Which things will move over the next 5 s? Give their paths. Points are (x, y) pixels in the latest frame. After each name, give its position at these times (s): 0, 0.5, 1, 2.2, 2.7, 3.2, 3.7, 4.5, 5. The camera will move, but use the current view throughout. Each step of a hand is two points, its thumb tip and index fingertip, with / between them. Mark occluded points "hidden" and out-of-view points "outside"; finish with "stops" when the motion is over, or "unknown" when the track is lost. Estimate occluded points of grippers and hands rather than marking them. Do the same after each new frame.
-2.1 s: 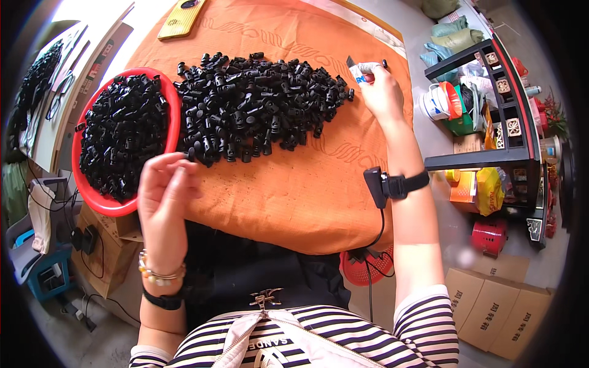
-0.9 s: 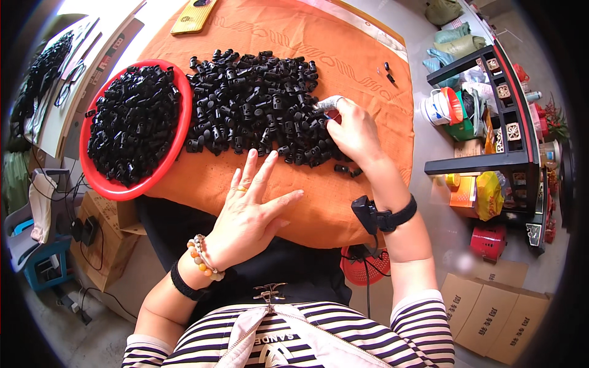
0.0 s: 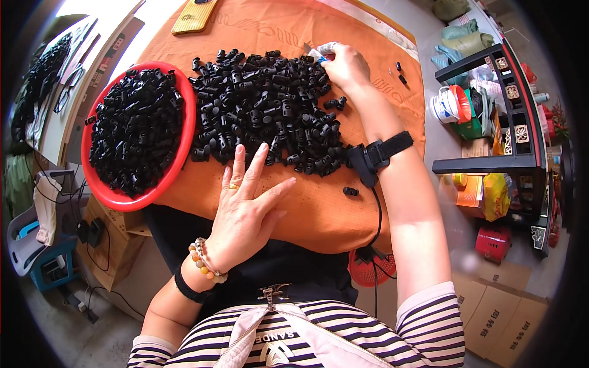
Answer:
small knife with white and blue wrapped handle: (318, 56) (308, 77) (304, 105) (364, 106) (379, 110) (380, 141) (339, 181) (285, 214) (275, 212)
loose pile of black plastic parts: (265, 110) (264, 112) (259, 121) (265, 116) stops
small black plastic cord lock: hidden hidden hidden hidden hidden hidden hidden (261, 222) (245, 201)
left hand: (274, 213)/(291, 185) (278, 216)/(296, 191) (283, 221)/(296, 199) (271, 227)/(289, 202) (263, 228)/(279, 204) (265, 222)/(278, 206) (280, 222)/(285, 204) (248, 219)/(268, 215) (232, 200)/(251, 183)
right hand: (324, 59)/(323, 52) (313, 81)/(303, 71) (309, 107)/(297, 99) (374, 113)/(371, 99) (386, 121)/(384, 102) (363, 148)/(376, 131) (320, 198)/(326, 151) (274, 224)/(262, 181) (272, 218)/(267, 181)

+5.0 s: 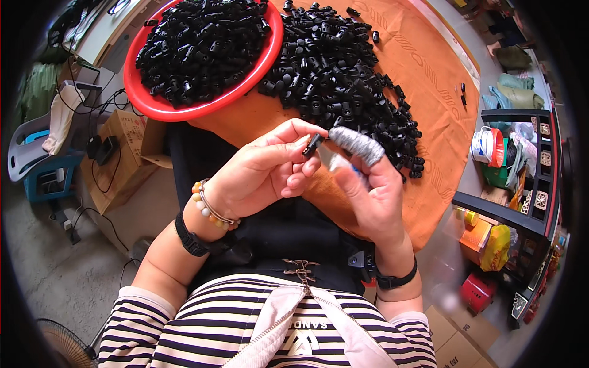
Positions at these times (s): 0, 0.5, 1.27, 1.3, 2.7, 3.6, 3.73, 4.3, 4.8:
small knife with white and blue wrapped handle: (341, 167) (335, 170) (330, 166) (330, 166) (329, 167) (350, 124) (365, 120) (382, 134) (391, 142)
small black plastic cord lock: (312, 145) (315, 143) (313, 140) (313, 139) (311, 139) (317, 151) (313, 147) (257, 96) hidden
left hand: (301, 139)/(322, 130) (301, 141)/(319, 128) (299, 139)/(317, 124) (299, 139)/(317, 125) (298, 139)/(314, 126) (303, 145)/(325, 134) (302, 141)/(325, 133) (240, 94)/(262, 80) (214, 56)/(230, 34)
right hand: (339, 170)/(341, 134) (328, 179)/(334, 137) (325, 171)/(334, 134) (324, 171)/(334, 134) (325, 176)/(331, 139) (336, 128)/(351, 94) (356, 126)/(363, 94) (377, 138)/(373, 114) (386, 150)/(384, 123)

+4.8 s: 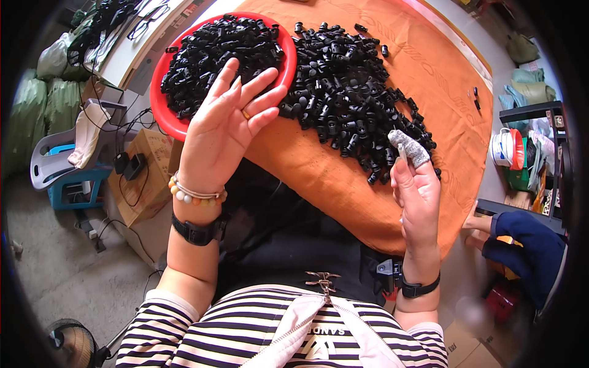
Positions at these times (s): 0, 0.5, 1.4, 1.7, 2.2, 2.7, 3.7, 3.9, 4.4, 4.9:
small knife with white and blue wrapped handle: (403, 155) (413, 173) (383, 187) (363, 188) (349, 197) (346, 195) (349, 190) (350, 194) (345, 194) (363, 174)
small black plastic cord lock: hidden hidden (367, 184) (345, 186) (328, 170) (328, 170) (323, 173) (324, 170) (327, 171) (328, 175)
left hand: (233, 84)/(246, 61) (315, 162)/(324, 156) (339, 183)/(346, 179) (340, 173)/(349, 174) (320, 159)/(334, 157) (319, 157)/(333, 158) (316, 156)/(330, 158) (317, 154)/(332, 156) (319, 156)/(327, 160) (321, 158)/(334, 164)
right hand: (398, 163)/(396, 136) (390, 185)/(410, 154) (365, 196)/(390, 155) (345, 204)/(367, 153) (343, 205)/(352, 167) (338, 204)/(346, 167) (341, 198)/(345, 166) (343, 202)/(352, 164) (337, 203)/(345, 166) (360, 185)/(364, 147)

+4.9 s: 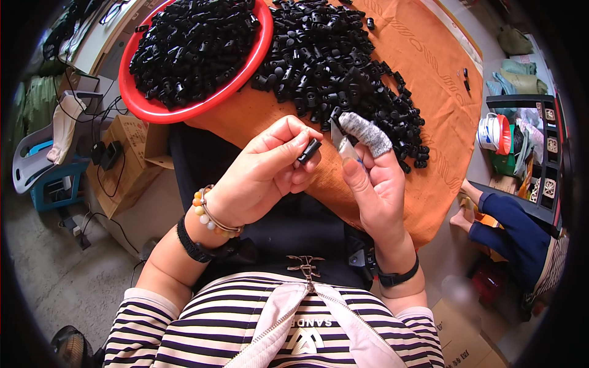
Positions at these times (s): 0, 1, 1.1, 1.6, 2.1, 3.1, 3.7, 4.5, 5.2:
small knife with white and blue wrapped handle: (348, 150) (356, 141) (357, 140) (394, 143) (349, 141) (352, 140) (332, 166) (335, 163) (332, 168)
left hand: (300, 133)/(315, 139) (157, 72)/(162, 46) (163, 75)/(171, 50) (283, 133)/(293, 128) (302, 147)/(310, 143) (304, 139)/(324, 137) (297, 133)/(314, 129) (296, 141)/(315, 135) (297, 138)/(312, 128)
right hand: (345, 163)/(349, 121) (346, 152)/(352, 118) (348, 151)/(353, 119) (377, 142)/(393, 113) (344, 151)/(352, 125) (354, 152)/(358, 108) (326, 174)/(330, 136) stops

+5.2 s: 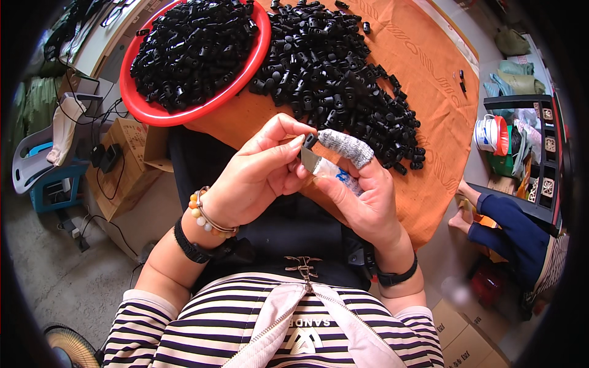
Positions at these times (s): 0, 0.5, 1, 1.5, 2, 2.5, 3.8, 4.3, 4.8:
small knife with white and blue wrapped handle: (329, 170) (330, 165) (329, 172) (339, 160) (351, 132) (392, 142) (340, 152) (325, 175) (323, 176)
left hand: (294, 140)/(309, 131) (293, 144)/(305, 136) (293, 141)/(311, 135) (295, 144)/(311, 136) (285, 134)/(299, 126) (142, 75)/(153, 59) (297, 129)/(314, 135) (295, 130)/(308, 132) (293, 132)/(303, 143)
right hand: (323, 179)/(327, 141) (325, 179)/(326, 142) (326, 179)/(329, 142) (334, 169)/(335, 135) (345, 142)/(355, 106) (377, 145)/(392, 118) (345, 164)/(349, 125) (320, 183)/(324, 142) (319, 184)/(322, 149)

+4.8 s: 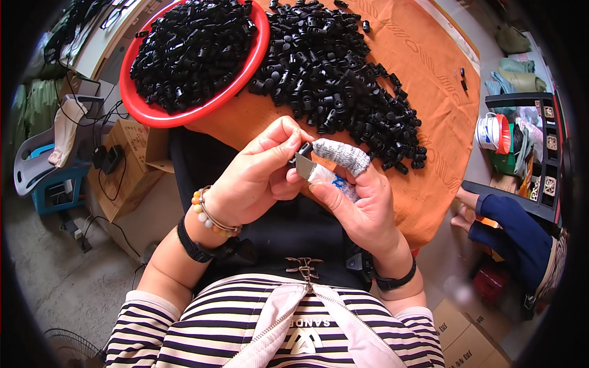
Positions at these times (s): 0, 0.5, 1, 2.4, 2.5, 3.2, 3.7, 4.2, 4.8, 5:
small knife with white and blue wrapped handle: (323, 177) (324, 175) (324, 175) (336, 148) (326, 144) (405, 142) (375, 155) (361, 165) (360, 140) (352, 139)
small black plastic cord lock: (302, 153) (304, 149) (302, 151) (305, 158) (303, 170) hidden hidden hidden hidden hidden
small black plastic cord lock: hidden hidden hidden hidden hidden hidden hidden (338, 176) (325, 160) (327, 164)
left hand: (292, 133)/(303, 144) (294, 130)/(304, 138) (291, 132)/(301, 136) (298, 137)/(311, 147) (303, 146)/(315, 149) (130, 95)/(142, 76) (253, 120)/(263, 107) (333, 165)/(344, 156) (316, 153)/(327, 145) (321, 154)/(331, 153)
right hand: (319, 185)/(322, 149) (318, 184)/(323, 145) (320, 185)/(322, 148) (331, 164)/(342, 116) (315, 155)/(328, 109) (390, 148)/(408, 118) (362, 160)/(387, 141) (347, 178)/(362, 133) (346, 151)/(355, 113) (340, 156)/(349, 113)

